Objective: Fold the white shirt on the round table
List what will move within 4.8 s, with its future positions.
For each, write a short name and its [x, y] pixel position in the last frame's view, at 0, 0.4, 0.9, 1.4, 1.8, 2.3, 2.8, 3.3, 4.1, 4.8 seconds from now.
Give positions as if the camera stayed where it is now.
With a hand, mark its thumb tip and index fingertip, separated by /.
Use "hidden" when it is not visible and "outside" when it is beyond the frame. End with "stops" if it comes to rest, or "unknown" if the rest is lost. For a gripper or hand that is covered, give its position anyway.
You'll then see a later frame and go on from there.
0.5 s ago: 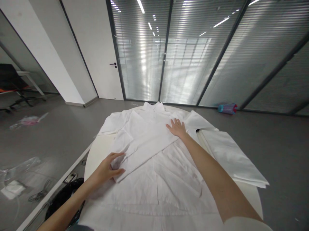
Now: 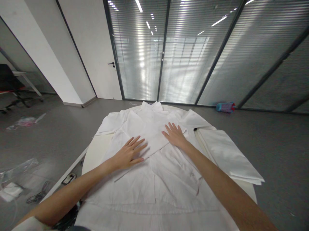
left hand: [143, 161]/[148, 147] [146, 123]/[144, 124] [138, 97]/[142, 102] [144, 101]/[145, 103] [148, 105]/[147, 106] [151, 118]/[151, 113] [164, 116]/[161, 117] [161, 119]/[158, 112] [202, 190]/[214, 196] [211, 184]/[208, 186]
right hand: [162, 132]/[166, 126] [164, 140]/[166, 132] unknown

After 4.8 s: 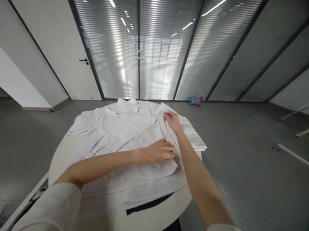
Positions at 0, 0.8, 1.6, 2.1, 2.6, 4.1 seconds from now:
white long-sleeved shirt: [127, 139] [118, 143] [114, 146] [112, 142] [108, 156] [121, 143]
left hand: [170, 156]/[168, 158] [136, 168]/[138, 166] [123, 184]/[121, 186] [132, 180]/[135, 156] [74, 132]/[74, 143] [118, 105]/[116, 105]
right hand: [165, 114]/[163, 114] [141, 112]/[142, 110] [126, 112]/[130, 108] [122, 111]/[129, 107] [81, 151]/[80, 150] [100, 181]/[106, 186]

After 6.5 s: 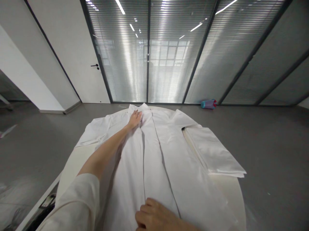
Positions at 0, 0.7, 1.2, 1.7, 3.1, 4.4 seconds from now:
white long-sleeved shirt: [144, 160] [144, 160] [143, 168] [140, 155] [137, 173] [139, 164]
left hand: [141, 115]/[143, 113] [145, 134]/[147, 123] [143, 143]/[147, 137] [151, 188]/[155, 164] unknown
right hand: outside/[142, 230] outside outside [146, 181]/[148, 158] [172, 184]/[165, 186] [164, 163]/[163, 150]

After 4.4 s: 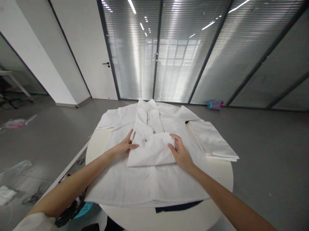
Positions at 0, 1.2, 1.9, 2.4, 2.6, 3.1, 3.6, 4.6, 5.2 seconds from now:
left hand: [140, 145]/[132, 130] [149, 136]/[149, 137] [155, 151]/[159, 142] [152, 152]/[156, 139] [151, 152]/[155, 140] [155, 135]/[156, 130] [153, 115]/[150, 114] [144, 126]/[142, 122] [137, 127]/[136, 125]
right hand: [169, 144]/[169, 135] [167, 146]/[165, 142] [161, 148]/[160, 139] [154, 156]/[156, 143] [154, 156]/[156, 143] unknown

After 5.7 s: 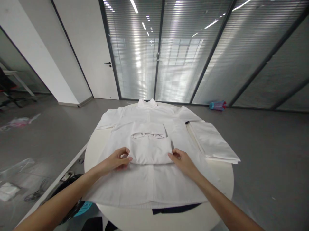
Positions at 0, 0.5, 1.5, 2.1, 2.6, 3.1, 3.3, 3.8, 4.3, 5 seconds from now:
white long-sleeved shirt: [150, 144] [150, 146] [151, 145] [151, 147] [152, 142] [148, 149] [148, 149] [147, 155] [149, 156] [153, 154]
left hand: [134, 158]/[129, 154] [134, 154]/[130, 144] [141, 137]/[143, 135] [151, 140]/[153, 133] [162, 166]/[168, 153] [158, 159]/[161, 152] [153, 166]/[157, 156] [128, 157]/[133, 159] [140, 164]/[143, 145] [137, 148]/[133, 126]
right hand: [168, 154]/[171, 158] [169, 152]/[170, 143] [161, 137]/[158, 135] [152, 126]/[150, 123] [150, 123]/[149, 119] [161, 150]/[156, 148] [164, 149]/[157, 148] [158, 158]/[153, 153] [156, 160]/[156, 144] [174, 150]/[171, 139]

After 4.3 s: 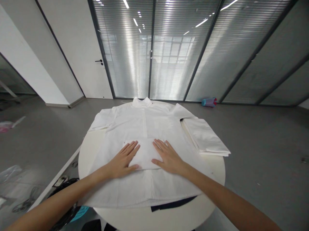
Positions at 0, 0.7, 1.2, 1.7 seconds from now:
white long-sleeved shirt: [146, 155] [150, 153] [210, 131] [214, 133]
left hand: [137, 163]/[139, 145] [133, 148]/[129, 126] [198, 116]/[203, 112] [209, 126]/[213, 126]
right hand: [152, 159]/[152, 143] [170, 148]/[166, 137] [223, 139]/[224, 133] [203, 140]/[204, 131]

